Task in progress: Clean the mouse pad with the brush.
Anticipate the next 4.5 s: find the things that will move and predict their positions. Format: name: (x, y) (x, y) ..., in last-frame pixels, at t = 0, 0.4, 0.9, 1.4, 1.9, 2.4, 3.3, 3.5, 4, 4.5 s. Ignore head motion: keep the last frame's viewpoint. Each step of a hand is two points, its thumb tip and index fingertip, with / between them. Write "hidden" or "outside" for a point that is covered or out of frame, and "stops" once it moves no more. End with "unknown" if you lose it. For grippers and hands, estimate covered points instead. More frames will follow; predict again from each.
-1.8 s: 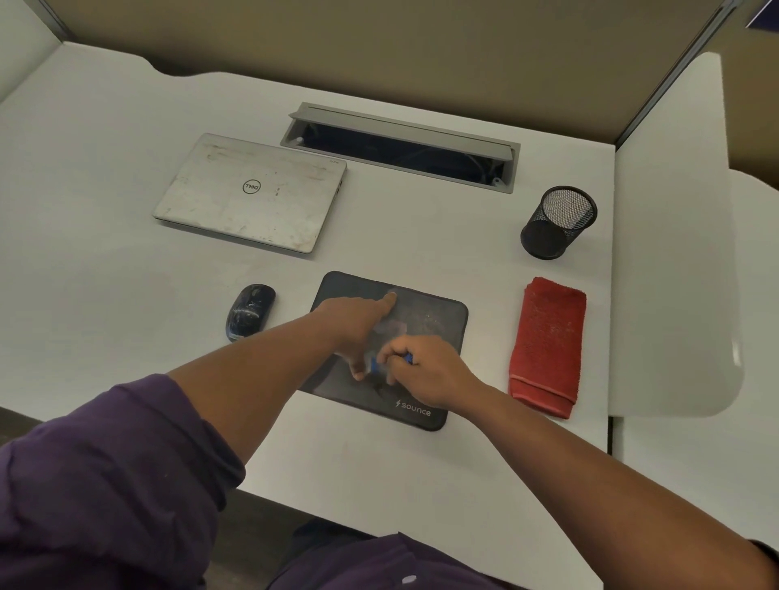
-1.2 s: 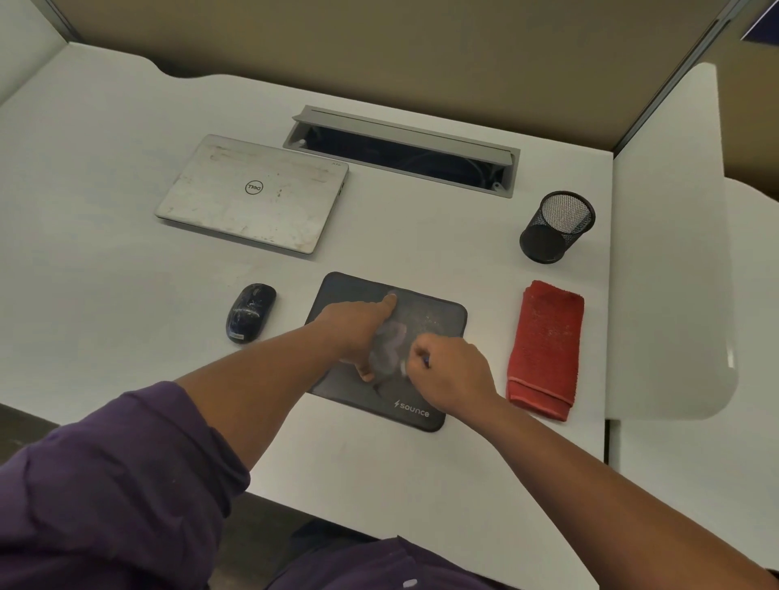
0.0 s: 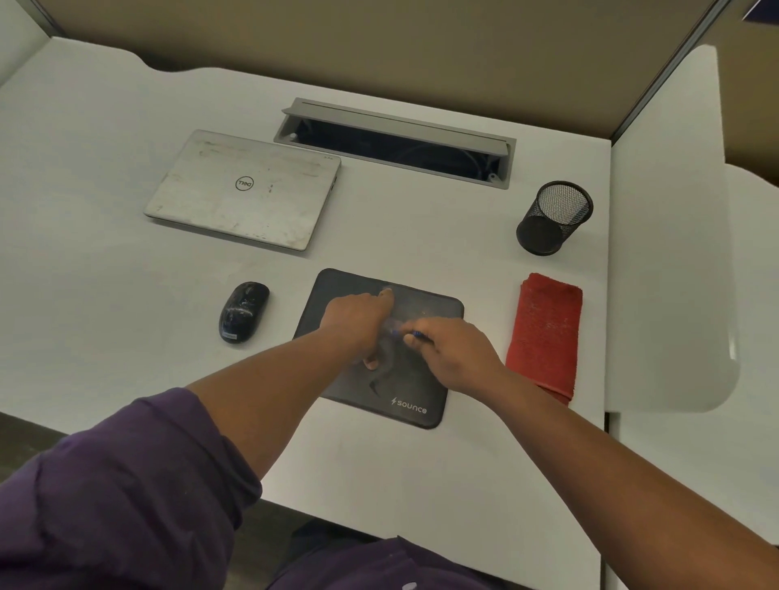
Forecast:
small blue brush: (414, 333) (422, 386) (437, 382) (452, 386) (437, 394) (412, 351) (386, 379) (397, 394) (449, 358) (460, 313)
right hand: (407, 335)/(400, 336) (416, 380)/(412, 386) (428, 382)/(426, 394) (444, 384)/(448, 400) (431, 393)/(443, 411) (411, 357)/(402, 345) (382, 384)/(376, 385) (394, 390)/(389, 394) (444, 361)/(445, 356) (456, 318)/(449, 323)

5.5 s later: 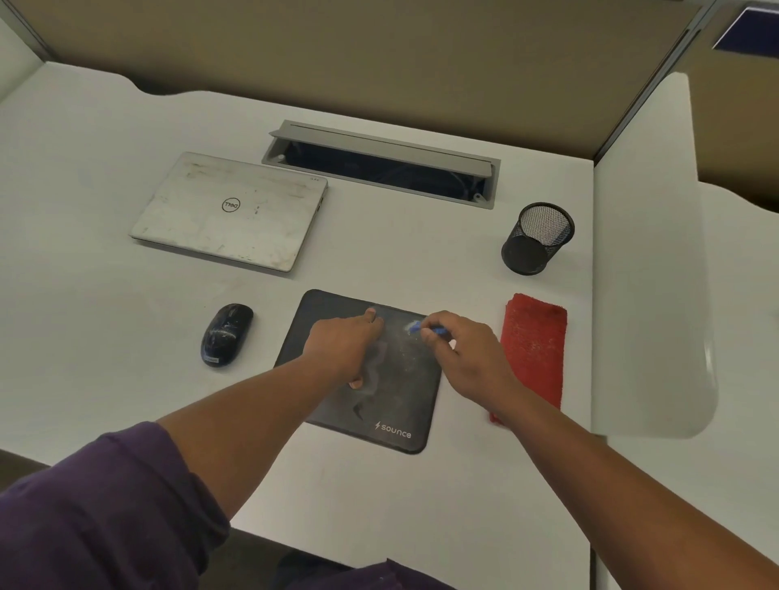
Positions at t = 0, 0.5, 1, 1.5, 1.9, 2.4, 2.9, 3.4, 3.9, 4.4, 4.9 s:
small blue brush: (430, 330) (403, 296) (393, 301) (408, 318) (439, 319) (424, 316) (422, 322) (444, 337) (448, 341) (442, 374) (422, 397)
left hand: (349, 386)/(373, 319) (355, 383)/(356, 294) (353, 386)/(351, 296) (349, 384)/(370, 307) (352, 385)/(379, 314) (350, 384)/(382, 311) (350, 388)/(379, 317) (341, 395)/(378, 318) (342, 396)/(380, 310) stops
right hand: (422, 331)/(416, 334) (402, 300)/(394, 303) (396, 309)/(387, 314) (417, 317)/(409, 319) (433, 316)/(427, 320) (423, 314)/(416, 316) (425, 318)/(420, 322) (444, 326)/(441, 336) (443, 337)/(439, 345) (429, 377)/(440, 394) (415, 394)/(421, 413)

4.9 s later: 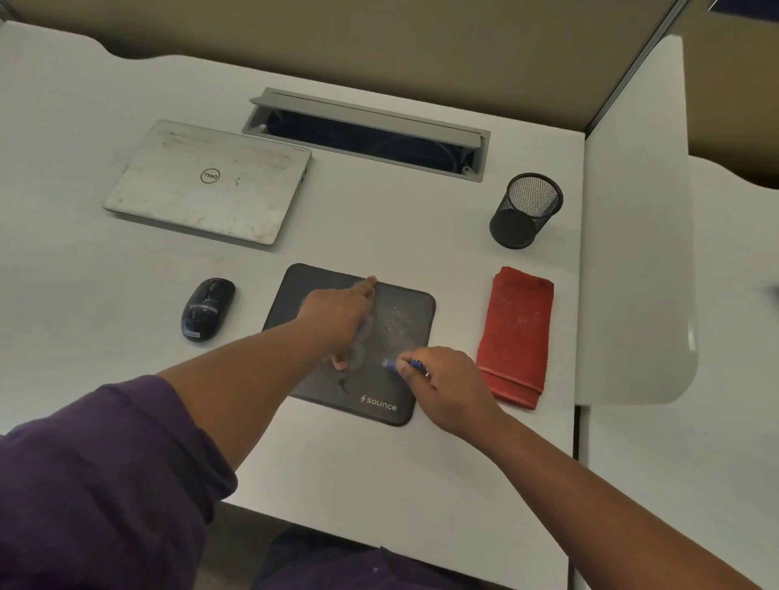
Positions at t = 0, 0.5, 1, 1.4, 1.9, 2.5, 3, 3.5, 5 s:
small blue brush: (407, 365) (398, 391) (421, 318) (418, 327) (413, 300) (407, 320) (403, 294) (393, 280) (397, 282)
right hand: (400, 362)/(405, 381) (389, 394)/(384, 400) (425, 325)/(421, 329) (417, 324)/(413, 336) (408, 303)/(399, 301) (402, 312)/(398, 320) (398, 293)/(390, 292) (398, 280)/(394, 287) (401, 278)/(401, 287)

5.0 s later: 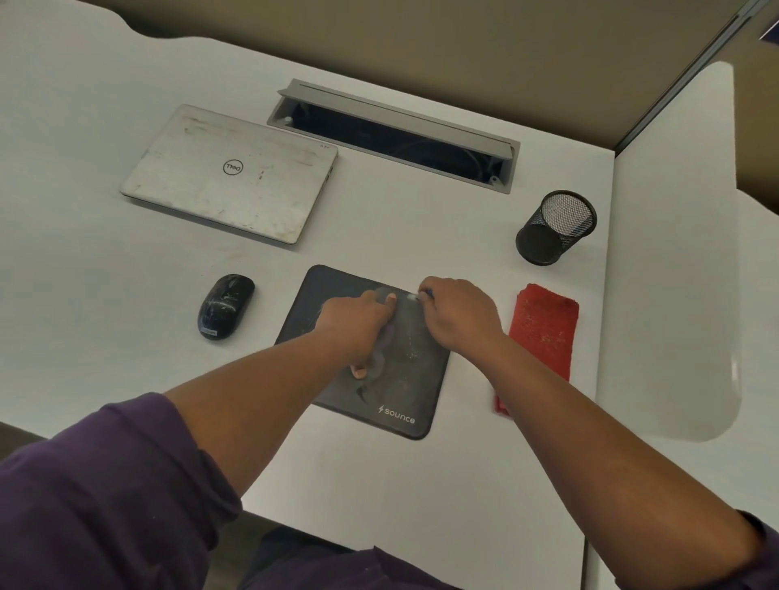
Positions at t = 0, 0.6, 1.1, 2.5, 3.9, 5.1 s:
small blue brush: (421, 294) (421, 285) (402, 287) (460, 307) (437, 302) (403, 299)
right hand: (427, 291)/(424, 300) (419, 282)/(412, 285) (405, 285)/(396, 287) (463, 303)/(457, 312) (437, 303)/(428, 301) (404, 302)/(387, 300)

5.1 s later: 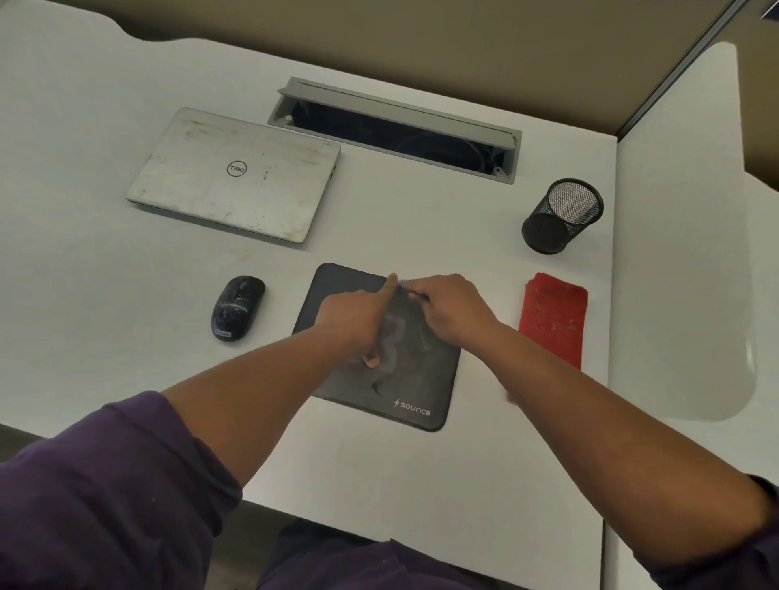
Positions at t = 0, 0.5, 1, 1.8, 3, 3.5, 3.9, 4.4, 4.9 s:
small blue brush: (415, 293) (431, 324) (453, 325) (446, 368) (404, 396) (414, 396) (424, 413) (449, 415) (462, 394)
right hand: (416, 296)/(399, 294) (434, 316)/(429, 325) (461, 330)/(448, 335) (441, 365)/(446, 377) (392, 392)/(406, 415) (410, 394)/(412, 409) (419, 404)/(422, 423) (447, 404)/(445, 415) (456, 390)/(459, 405)

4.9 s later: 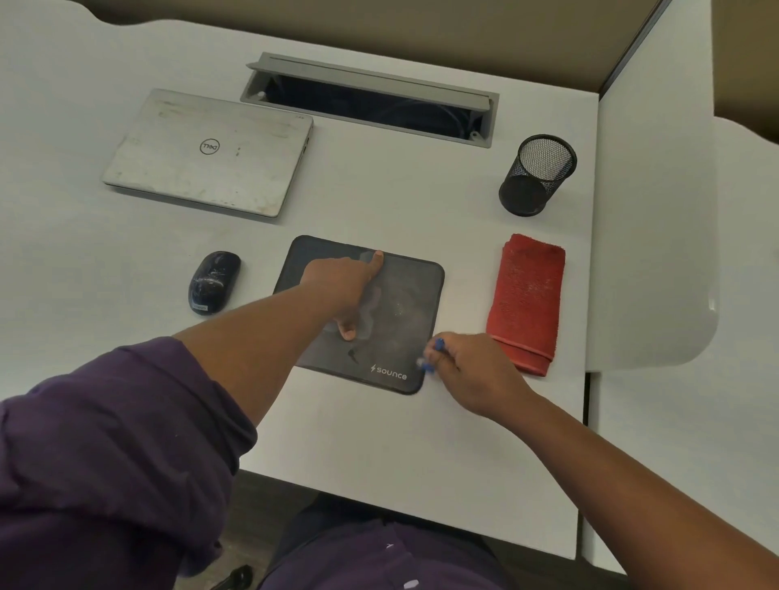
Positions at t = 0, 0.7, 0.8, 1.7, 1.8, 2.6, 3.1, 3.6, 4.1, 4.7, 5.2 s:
small blue brush: (433, 354) (437, 292) (430, 289) (415, 286) (419, 293) (397, 317) (393, 334) (433, 269) (413, 254) (398, 255) (396, 243)
right hand: (428, 350)/(431, 364) (433, 293)/(433, 305) (427, 291)/(432, 304) (413, 290)/(410, 297) (413, 294)/(414, 304) (396, 312)/(394, 322) (400, 319)/(393, 325) (428, 272)/(421, 275) (405, 263)/(401, 269) (399, 246)/(391, 248) (400, 242)/(390, 248)

